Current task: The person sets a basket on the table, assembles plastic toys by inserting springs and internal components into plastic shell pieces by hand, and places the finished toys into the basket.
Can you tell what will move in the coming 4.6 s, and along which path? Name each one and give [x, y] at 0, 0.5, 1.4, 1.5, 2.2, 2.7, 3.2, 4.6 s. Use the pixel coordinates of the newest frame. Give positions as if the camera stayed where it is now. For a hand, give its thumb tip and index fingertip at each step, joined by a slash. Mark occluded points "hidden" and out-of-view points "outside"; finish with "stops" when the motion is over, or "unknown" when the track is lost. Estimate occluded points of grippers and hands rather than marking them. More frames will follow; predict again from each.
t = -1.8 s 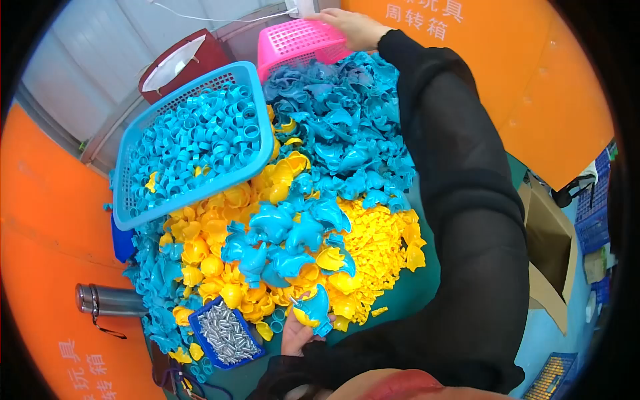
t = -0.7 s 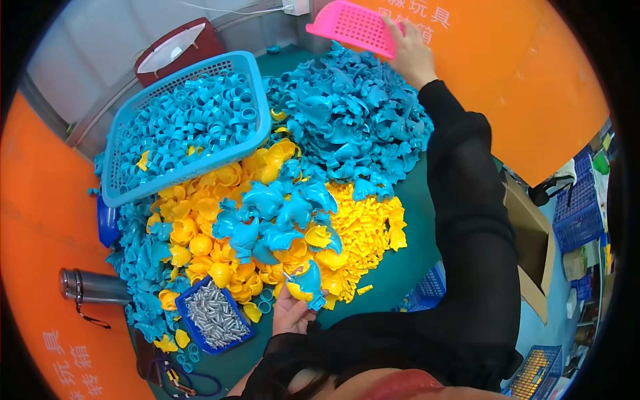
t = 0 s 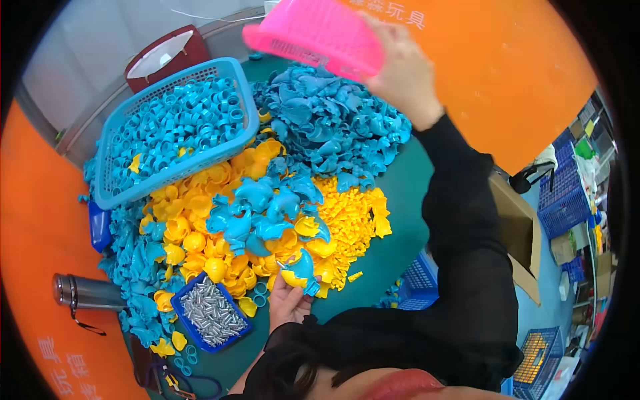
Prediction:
pink plastic basket: [318, 36] [424, 78] [323, 72] [321, 70] [386, 54] [323, 52] [282, 45] [337, 40]
right hand: [368, 61]/[366, 17] [445, 75]/[455, 53] [356, 90]/[357, 12] [355, 84]/[362, 2] [395, 46]/[411, 15] [335, 49]/[343, 35] [296, 16]/outside [321, 8]/outside

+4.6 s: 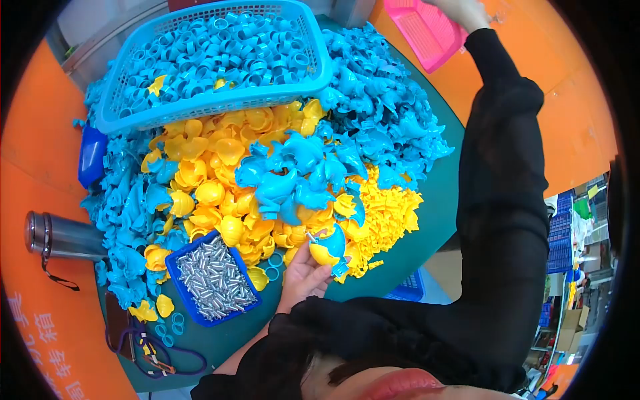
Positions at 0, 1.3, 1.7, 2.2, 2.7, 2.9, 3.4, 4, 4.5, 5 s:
pink plastic basket: [425, 28] [391, 10] [362, 15] [354, 8] [446, 57] [481, 86] [485, 153] [478, 164] [498, 141] [463, 115]
blue and yellow toy with spring: [328, 247] [328, 248] [329, 249] [329, 247] [332, 249] [333, 249] [354, 264] [343, 308] [346, 305] [339, 299]
loose blue shell piece: hidden hidden hidden hidden hidden hidden [455, 169] [455, 169] [476, 148] [418, 113]
right hand: outside [391, 2]/outside [372, 26]/[378, 0] [371, 15]/outside unknown

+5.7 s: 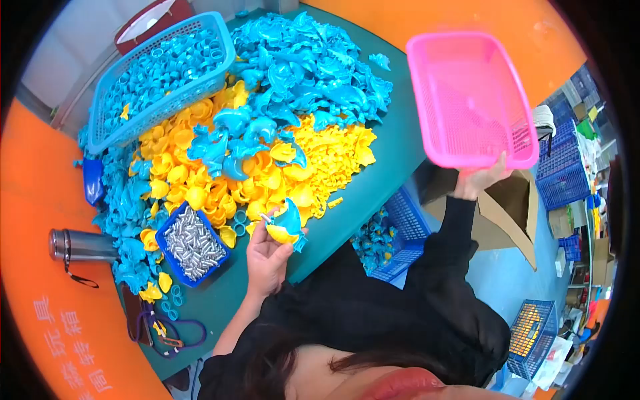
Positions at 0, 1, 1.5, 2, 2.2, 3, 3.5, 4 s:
pink plastic basket: [472, 100] [416, 104] stops
blue and yellow toy with spring: [285, 225] [252, 257] [201, 303] [177, 294] [185, 285] [198, 265] [205, 267] [211, 264]
left hand: [291, 246]/[276, 209] [258, 280]/[244, 243] [200, 319]/[194, 289] [175, 313]/[168, 275] [185, 306]/[179, 269] [193, 280]/[195, 251] [199, 283]/[202, 251] [204, 281]/[209, 248]
right hand: [503, 149]/[514, 143] [386, 193]/[391, 176] [254, 247]/[265, 250] [346, 203]/[328, 163] [335, 160]/[332, 151] [260, 151]/[259, 145] [265, 193]/[265, 188] [277, 138]/[281, 128]

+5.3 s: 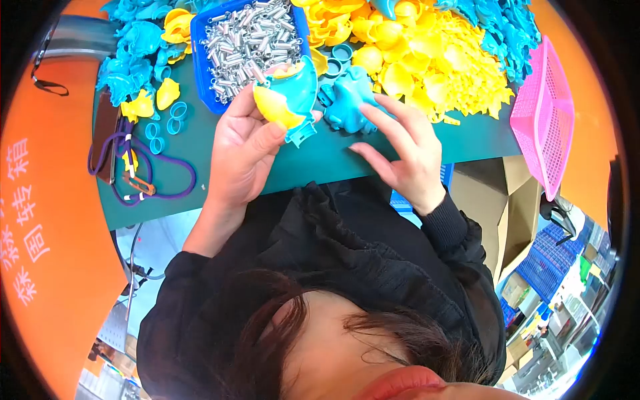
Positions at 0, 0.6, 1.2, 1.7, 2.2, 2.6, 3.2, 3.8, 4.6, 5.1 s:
blue and yellow toy with spring: [286, 100] [297, 100] [303, 102] [310, 108] [311, 108] [310, 109] [314, 114] [317, 110] [294, 152] [327, 151]
blue toy shell half: [352, 100] [348, 79] [358, 87] [354, 93] [355, 94] [352, 94] [345, 101] [336, 103] [301, 167] [329, 168]
blue toy shell half: [340, 112] [337, 89] stops
left hand: [283, 125]/[282, 74] [308, 136]/[287, 77] [316, 141]/[294, 72] [322, 143]/[295, 76] [322, 144]/[295, 76] [322, 143]/[295, 75] [325, 154]/[295, 80] [323, 138]/[296, 78] [298, 191]/[290, 118] [305, 179]/[308, 127]
right hand: [366, 141]/[368, 113] [356, 98]/[367, 83] [368, 109]/[357, 58] [377, 112]/[357, 70] [381, 112]/[359, 69] [376, 111]/[355, 69] [367, 119]/[348, 76] [333, 124]/[329, 75] [317, 176]/[319, 135] [338, 186]/[341, 128]

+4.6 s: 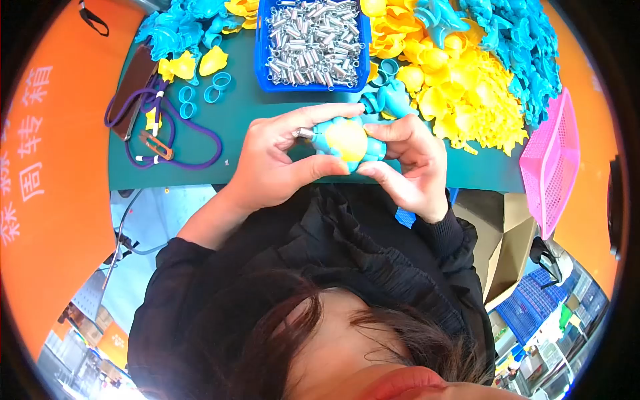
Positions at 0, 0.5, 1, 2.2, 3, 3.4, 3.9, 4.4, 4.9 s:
blue and yellow toy with spring: [345, 142] [372, 150] [338, 116] [337, 102] [352, 129] [562, 122] hidden hidden hidden
blue toy shell half: [349, 157] [370, 165] [338, 128] [337, 114] [353, 143] [560, 126] hidden hidden hidden
small blue plastic ring: hidden [383, 77] [397, 90] [385, 101] [395, 128] hidden hidden hidden hidden
left hand: [346, 178]/[348, 110] [344, 171]/[361, 123] [336, 135]/[340, 87] [350, 133]/[339, 66] [365, 171]/[360, 95] [228, 61]/[209, 31] [206, 41]/[195, 35] [193, 73]/[181, 64] [156, 56]/[185, 34]
right hand: [360, 169]/[369, 132] [374, 183]/[389, 131] [387, 109]/[399, 93] [388, 116]/[388, 83] [394, 140]/[390, 115] [560, 148]/[566, 142] [549, 138]/[554, 133] [397, 104]/[387, 92] [398, 114]/[401, 87]

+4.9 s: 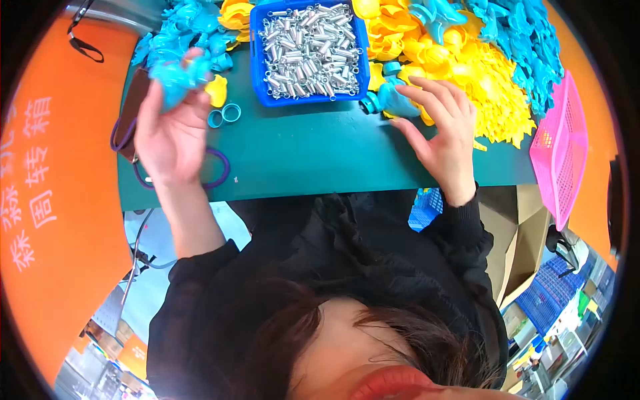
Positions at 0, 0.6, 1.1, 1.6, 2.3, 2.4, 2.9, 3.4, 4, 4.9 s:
blue toy shell half with spring socket: [180, 78] [215, 80] [225, 97] [343, 131] [331, 129] [329, 126] [329, 135] [241, 160] [200, 129] [288, 149]
small metal spring: hidden [332, 72] [320, 90] [339, 103] [363, 108] [370, 108] [359, 119] [258, 117] [172, 111] [279, 106]
yellow toy belly shell: hidden hidden [245, 82] [245, 82] [245, 82] [245, 82] [245, 82] [245, 82] [229, 113] [298, 142]
left hand: [151, 84]/[177, 58] [186, 78]/[200, 59] [184, 93]/[209, 60] [332, 140]/[328, 88] [290, 110]/[337, 95] [292, 112]/[336, 94] [291, 120]/[343, 108] [173, 149]/[251, 118] [206, 147]/[179, 101] [287, 182]/[279, 93]
right hand: [402, 118]/[403, 91] [350, 76]/[354, 70] [328, 99]/[333, 91] [345, 121]/[351, 113] [381, 119]/[380, 111] [382, 120]/[383, 110] [372, 128]/[372, 122] [295, 129]/[274, 114] [240, 122]/[226, 107] [312, 141]/[306, 149]

